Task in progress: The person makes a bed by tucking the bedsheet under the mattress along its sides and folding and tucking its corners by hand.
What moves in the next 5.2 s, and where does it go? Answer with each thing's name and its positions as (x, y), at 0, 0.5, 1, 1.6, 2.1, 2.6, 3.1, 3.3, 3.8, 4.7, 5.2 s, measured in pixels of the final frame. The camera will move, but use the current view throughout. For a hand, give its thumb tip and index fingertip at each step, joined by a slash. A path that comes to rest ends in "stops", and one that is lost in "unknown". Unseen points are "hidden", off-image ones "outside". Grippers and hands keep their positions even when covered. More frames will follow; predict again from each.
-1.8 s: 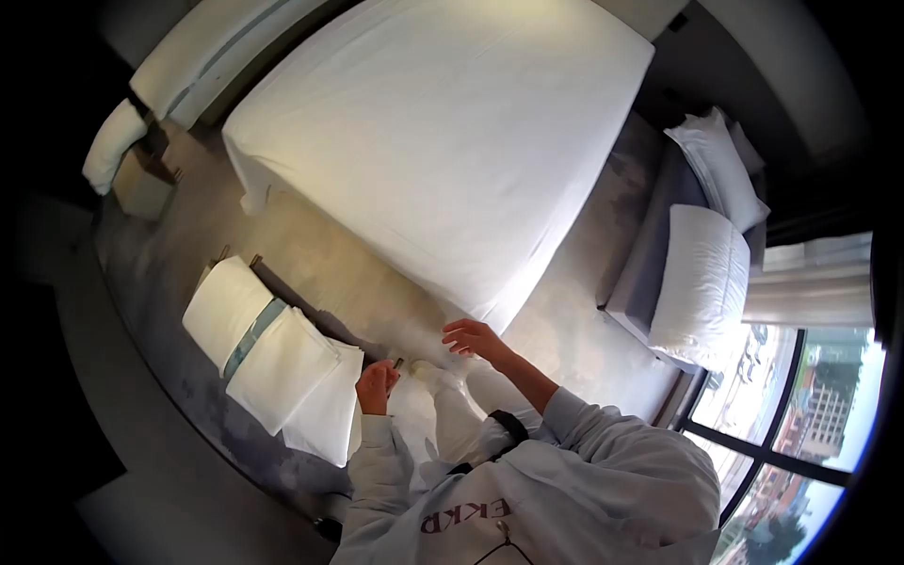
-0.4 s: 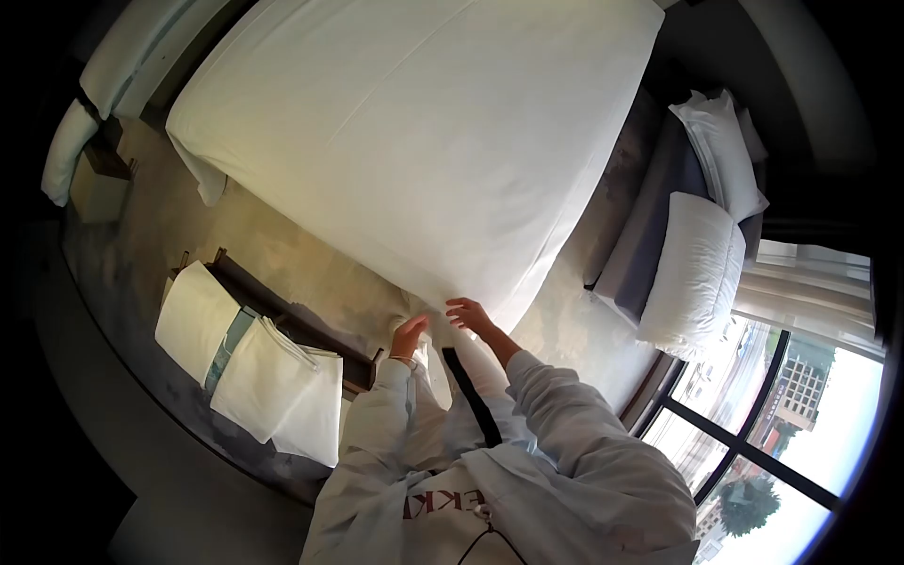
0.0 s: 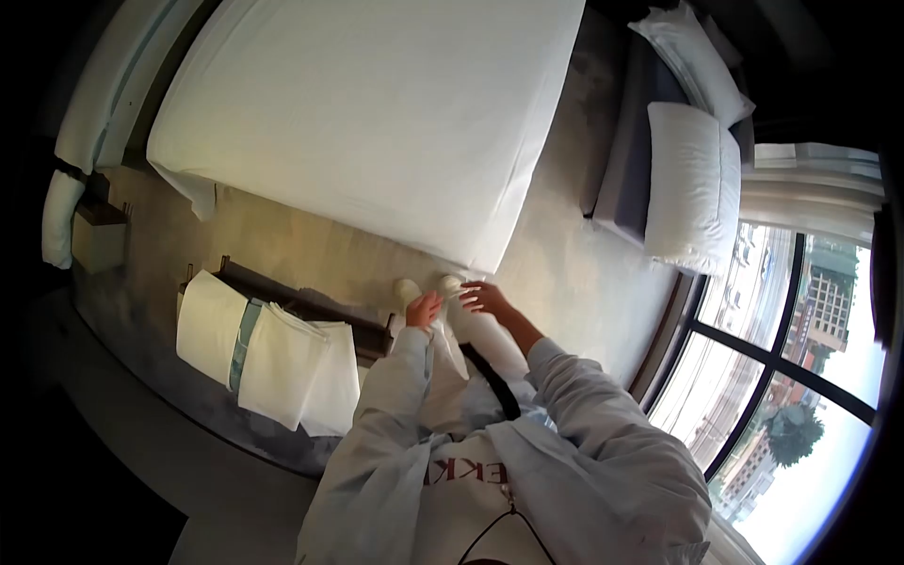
white bedsheet: (374, 106) (407, 161) (406, 177) (402, 152) (394, 93) (399, 87) (370, 30) stops
left hand: (431, 291)/(435, 291) (455, 266)/(446, 268) (446, 268)/(437, 275) (435, 266)/(433, 279) (430, 259)/(427, 276) (430, 275)/(429, 289) (412, 215)/(408, 214) (472, 207)/(457, 184) (551, 158)/(545, 157) outside outside
right hand: (469, 291)/(462, 286) (479, 287)/(491, 266) (488, 287)/(501, 290) (495, 297)/(503, 301) (457, 262)/(444, 277) (457, 273)/(454, 292) (472, 205)/(470, 201) (487, 165)/(489, 141) (644, 165)/(640, 160) (649, 0)/(644, 2) outside

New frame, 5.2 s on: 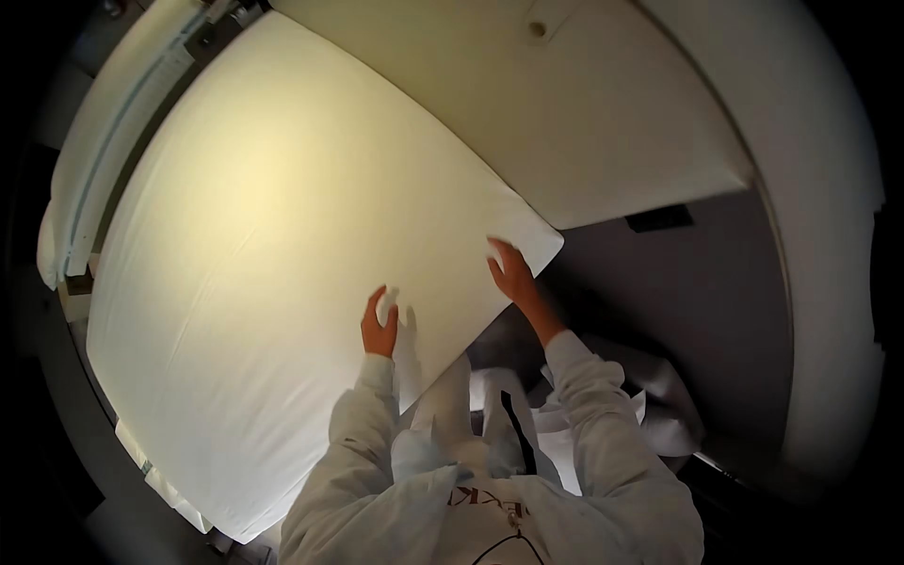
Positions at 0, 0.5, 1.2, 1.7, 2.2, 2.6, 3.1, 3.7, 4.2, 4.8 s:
white bedsheet: (282, 247) (332, 206) (331, 270) (340, 301) (312, 321) (231, 305) stops
left hand: (390, 306)/(380, 285) (471, 182)/(465, 161) (498, 227)/(496, 203) (455, 291)/(454, 272) (446, 347)/(436, 332) (376, 426)/(372, 414) outside/(321, 560) outside outside (231, 561)/(224, 555)
right hand: (487, 259)/(488, 238) (491, 192)/(496, 173) (567, 292)/(558, 295) (545, 272)/(525, 272) (489, 314)/(484, 317) (406, 376)/(402, 377) (334, 498)/(340, 497) outside (232, 555)/(235, 554) (227, 534)/(223, 530)

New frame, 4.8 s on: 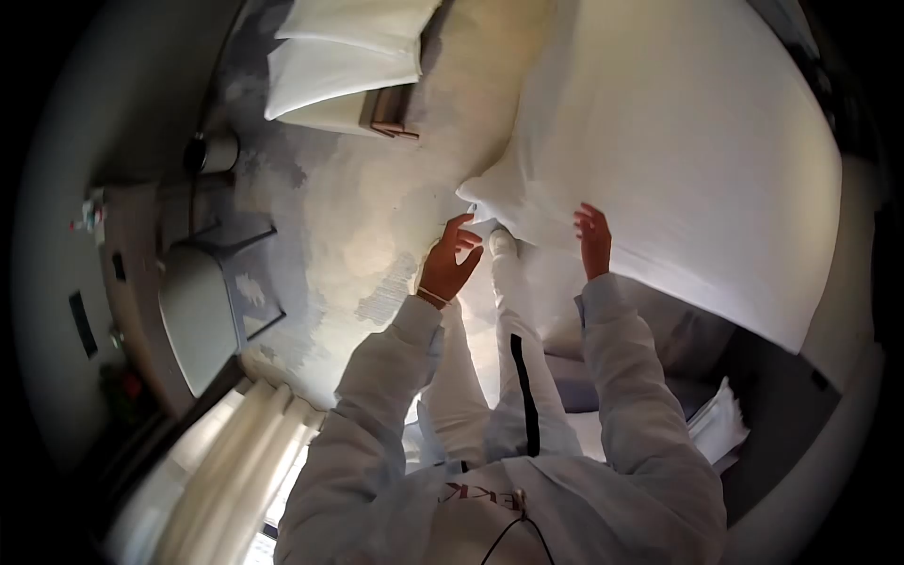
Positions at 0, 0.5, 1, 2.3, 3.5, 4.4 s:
white bedsheet: (671, 148) (671, 148) (540, 165) (584, 175) (561, 162) (535, 124)
left hand: (478, 249)/(471, 218) (494, 235)/(493, 204) (519, 230)/(514, 213) (485, 236)/(488, 236) (509, 248)/(515, 252) (540, 251)/(542, 249)
right hand: (582, 219)/(581, 205) (502, 259)/(500, 250) (499, 222)/(511, 218) (512, 230)/(519, 218) (501, 232)/(498, 221) (552, 245)/(554, 242)

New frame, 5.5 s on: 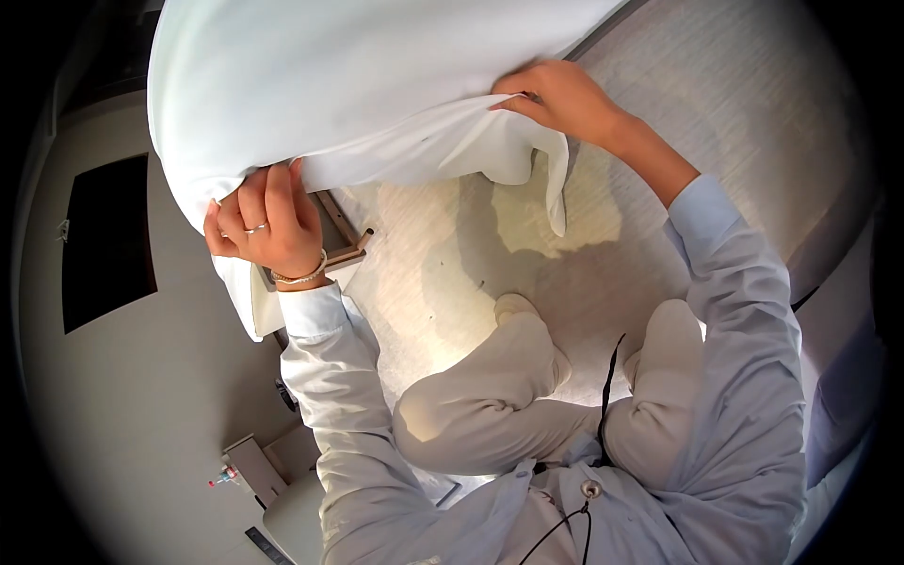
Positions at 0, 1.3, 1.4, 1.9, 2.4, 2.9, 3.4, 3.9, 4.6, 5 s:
white bedsheet: (353, 78) (340, 107) (335, 102) (342, 78) (378, 21) (342, 65) (399, 99) (390, 89) (369, 64) (354, 60)
left hand: (295, 155)/(281, 164) (487, 175)/(485, 138) (489, 173)/(485, 138) (493, 162)/(484, 135) (513, 143)/(498, 128) (490, 169)/(497, 146) (451, 214)/(436, 182) (454, 187)/(435, 163) (499, 200)/(474, 153) (506, 158)/(488, 111)
right hand: (499, 105)/(507, 102) (514, 109)/(527, 98) (511, 142)/(507, 125) (530, 125)/(497, 110) (515, 125)/(487, 112) (525, 118)/(491, 109) (534, 129)/(496, 118) (539, 119)/(507, 104) (547, 110)/(504, 92) (543, 111)/(507, 92)

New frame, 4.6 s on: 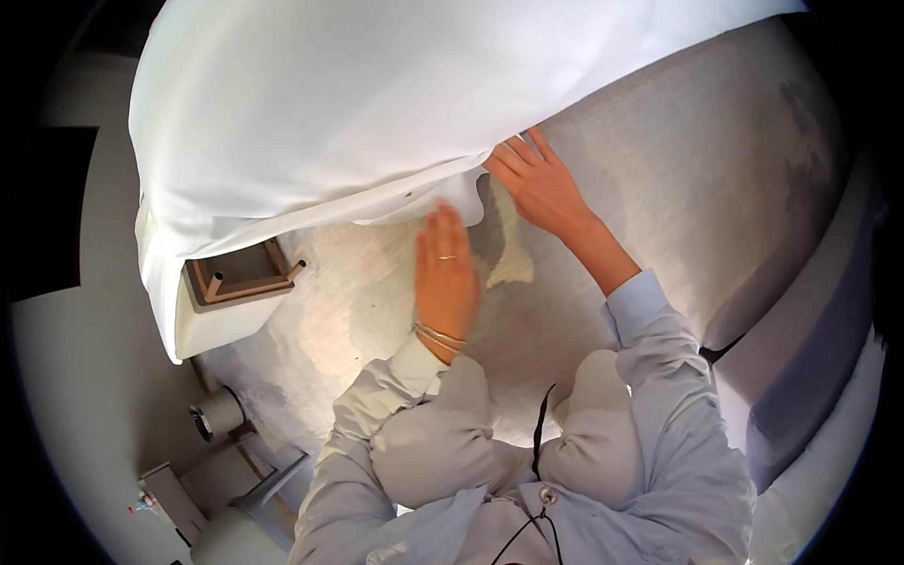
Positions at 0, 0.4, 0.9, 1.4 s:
white bedsheet: (360, 92) (348, 85) (332, 89) (358, 123)
left hand: (459, 253)/(446, 205) (473, 214)/(468, 166) (486, 188)/(472, 150) (465, 245)/(464, 208)
right hand: (519, 174)/(485, 150) (515, 173)/(487, 150) (498, 167)/(482, 145) (540, 185)/(502, 171)

